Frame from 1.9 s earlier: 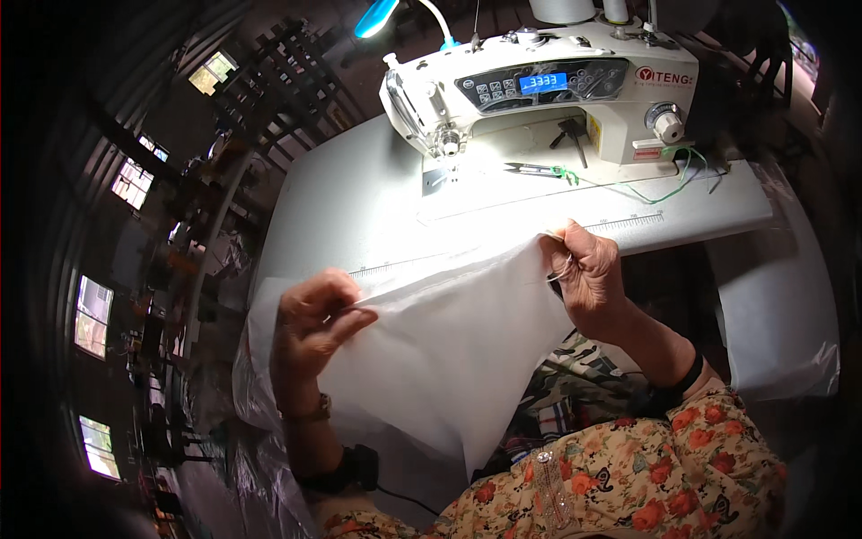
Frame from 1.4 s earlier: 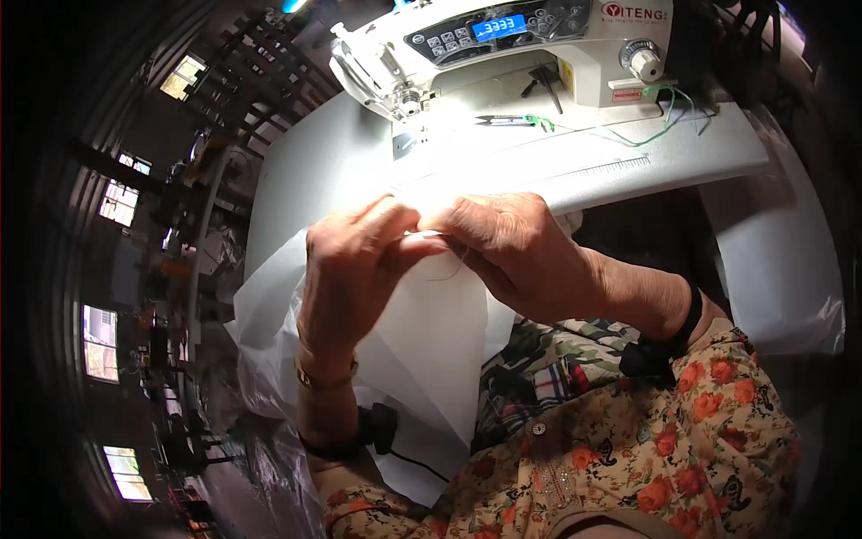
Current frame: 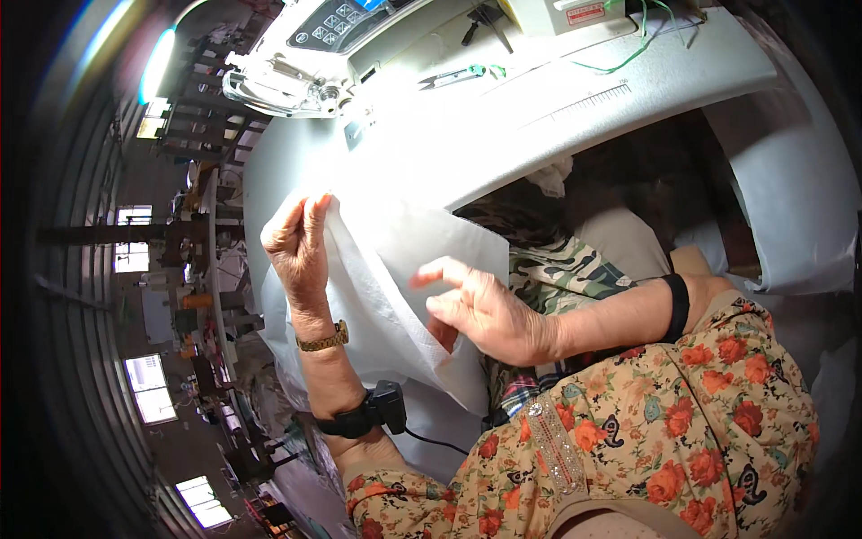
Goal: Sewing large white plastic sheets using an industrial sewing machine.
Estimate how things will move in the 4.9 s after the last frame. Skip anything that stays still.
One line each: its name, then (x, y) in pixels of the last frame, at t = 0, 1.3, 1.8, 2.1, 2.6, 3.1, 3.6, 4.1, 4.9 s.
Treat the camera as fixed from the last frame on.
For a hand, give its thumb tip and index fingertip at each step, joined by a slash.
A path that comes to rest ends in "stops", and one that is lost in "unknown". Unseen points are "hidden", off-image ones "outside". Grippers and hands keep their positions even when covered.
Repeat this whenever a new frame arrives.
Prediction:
large white plastic sheet: (384, 310) (376, 325) (378, 341) (380, 343) (340, 319) (376, 332) (367, 334) (371, 341) (369, 351)
left hand: (320, 196)/(324, 197) (266, 226)/(272, 239) (303, 284)/(281, 280) (292, 270)/(275, 266) (243, 188)/(258, 210) (426, 212)/(433, 223) (443, 212)/(448, 232) (448, 193)/(456, 223) (375, 174)/(376, 171)
right hand: (425, 310)/(417, 287) (448, 241)/(471, 247) (445, 257)/(434, 238) (446, 265)/(445, 253) (493, 333)/(510, 326) (501, 266)/(488, 206) (461, 234)/(478, 249) (485, 234)/(468, 191) (498, 218)/(471, 182)

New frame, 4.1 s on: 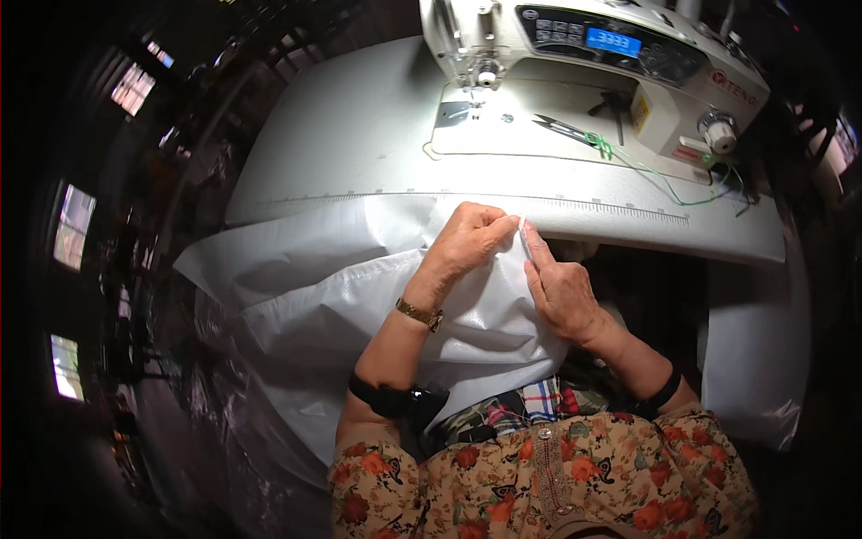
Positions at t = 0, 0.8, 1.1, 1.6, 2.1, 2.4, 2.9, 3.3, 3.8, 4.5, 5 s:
large white plastic sheet: (357, 310) (354, 319) (351, 300) (351, 256) (352, 273) (351, 268) (358, 255) (352, 251) (357, 249) (347, 253) (339, 251)
left hand: (515, 216)/(505, 245) (496, 160)/(488, 158) (501, 165)/(499, 156) (491, 82)/(487, 91) (488, 129)/(482, 142) (483, 120)/(478, 139) (486, 127)/(477, 133) (486, 131)/(476, 131) (476, 179)/(473, 140) (476, 170)/(468, 133) (472, 167)/(467, 144)
right hand: (526, 268)/(530, 224) (540, 261)/(540, 219) (516, 197)/(506, 201) (506, 119)/(511, 132) (509, 164)/(503, 126) (505, 167)/(499, 132) (497, 141)/(495, 138) (497, 151)/(492, 142) (478, 150)/(483, 138) (477, 144)/(477, 130) (479, 151)/(478, 138)

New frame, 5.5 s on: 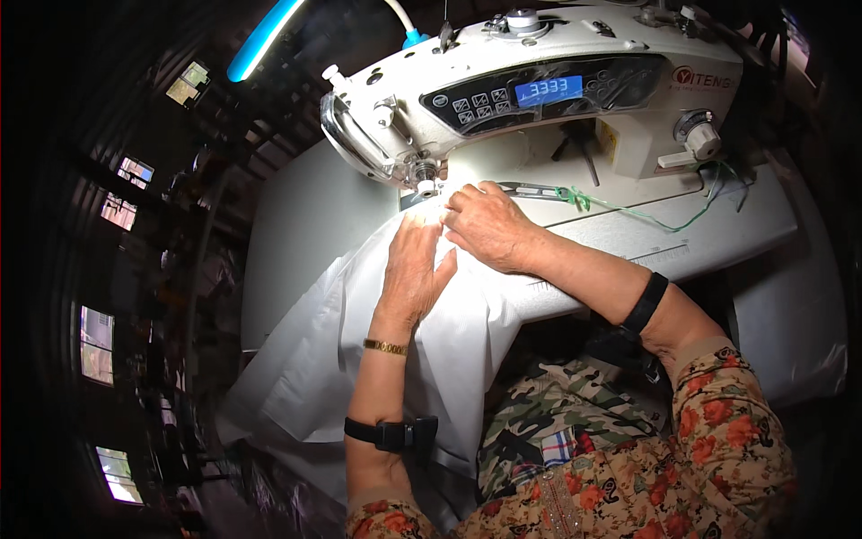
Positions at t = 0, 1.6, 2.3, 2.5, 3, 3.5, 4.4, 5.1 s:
large white plastic sheet: (357, 357) (349, 359) (345, 373) (344, 373) (346, 371) (354, 381) (367, 378) (377, 369)
left hand: (453, 252)/(442, 228) (431, 253)/(435, 238) (434, 248)/(437, 231) (428, 248)/(433, 231) (431, 251)/(437, 232) (432, 261)/(428, 241) (380, 533)/(379, 521) (376, 499)/(372, 494)
right hand: (454, 236)/(455, 224) (448, 179)/(447, 182) unknown

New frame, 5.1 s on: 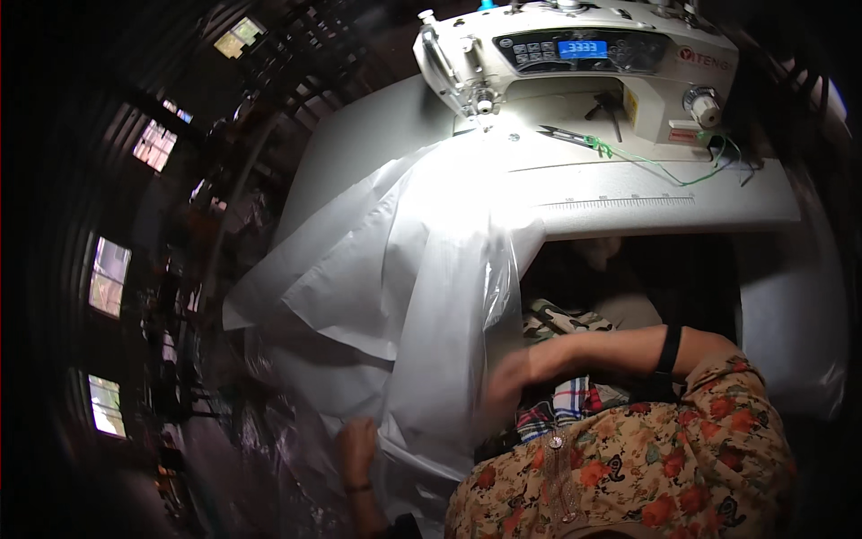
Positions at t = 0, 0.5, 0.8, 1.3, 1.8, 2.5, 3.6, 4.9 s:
large white plastic sheet: (397, 296) (392, 317) (393, 307) (390, 317) (379, 324) (385, 322) (376, 313) (392, 319)
left hand: (369, 429)/(366, 423) (446, 377)/(442, 362) (465, 370)/(460, 356) (471, 357)/(462, 366) (436, 341)/(442, 348) (474, 368)/(473, 369) (443, 358)/(449, 364) (485, 370)/(489, 367)
right hand: (497, 397)/(489, 406) (509, 313)/(508, 306) (472, 361)/(483, 363) (463, 419)/(466, 410) (492, 339)/(490, 319) (479, 429)/(497, 415) (519, 307)/(515, 316) (492, 412)/(502, 402)

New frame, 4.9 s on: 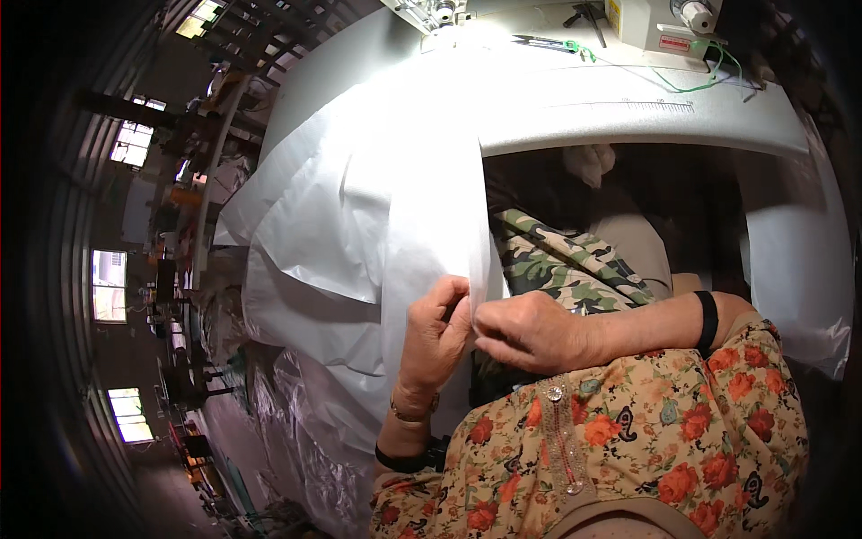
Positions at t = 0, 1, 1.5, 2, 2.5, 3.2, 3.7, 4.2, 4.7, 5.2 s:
large white plastic sheet: (364, 249) (345, 198) (359, 236) (359, 261) (352, 263) (355, 253) (352, 247) (351, 257) (354, 254) (357, 223)
left hand: (471, 297)/(476, 294) (415, 311)/(415, 309) (466, 299)/(463, 293) (465, 300)/(458, 280) (454, 280)/(449, 274) (468, 283)/(457, 262) (449, 270)/(441, 251) (455, 285)/(446, 251) (448, 268)/(447, 250) (448, 283)/(451, 265)
right hand: (482, 345)/(492, 333) (339, 312)/(325, 302) (458, 213)/(456, 201) (471, 264)/(465, 249) (468, 263)/(466, 246) (468, 244)/(468, 225) (465, 242)/(469, 222) (463, 239)/(466, 210) (470, 207)/(472, 170) (464, 142)/(454, 107)

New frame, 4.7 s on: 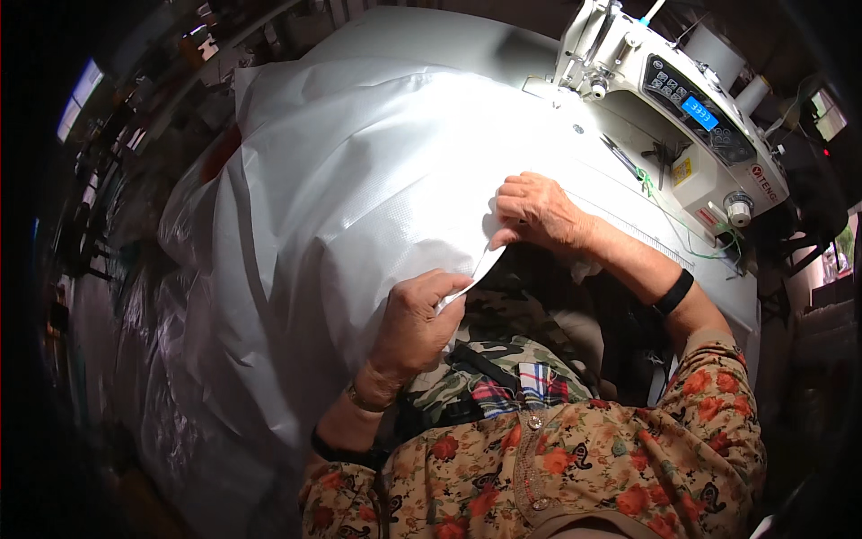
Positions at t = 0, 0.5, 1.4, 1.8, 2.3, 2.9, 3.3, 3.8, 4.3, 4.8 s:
large white plastic sheet: (357, 229) (380, 199) (403, 157) (404, 136) (404, 144) (384, 184) (379, 202) stops
left hand: (461, 299)/(466, 281) (443, 310)/(455, 295) (489, 250)/(483, 256) (522, 172)/(511, 174) (521, 229)/(513, 171) (312, 385)/(308, 366) (182, 338)/(158, 293) (259, 363)/(203, 287) (232, 335)/(213, 286) (216, 302)/(232, 288)
right hand: (494, 250)/(515, 220) (517, 189)/(524, 153) (523, 163)/(539, 138) (534, 161)/(540, 136) (545, 148)/(538, 135) (530, 222)/(536, 209) (445, 246)/(450, 244) (439, 239)/(434, 229) (395, 222)/(386, 204) (413, 236)/(405, 219)

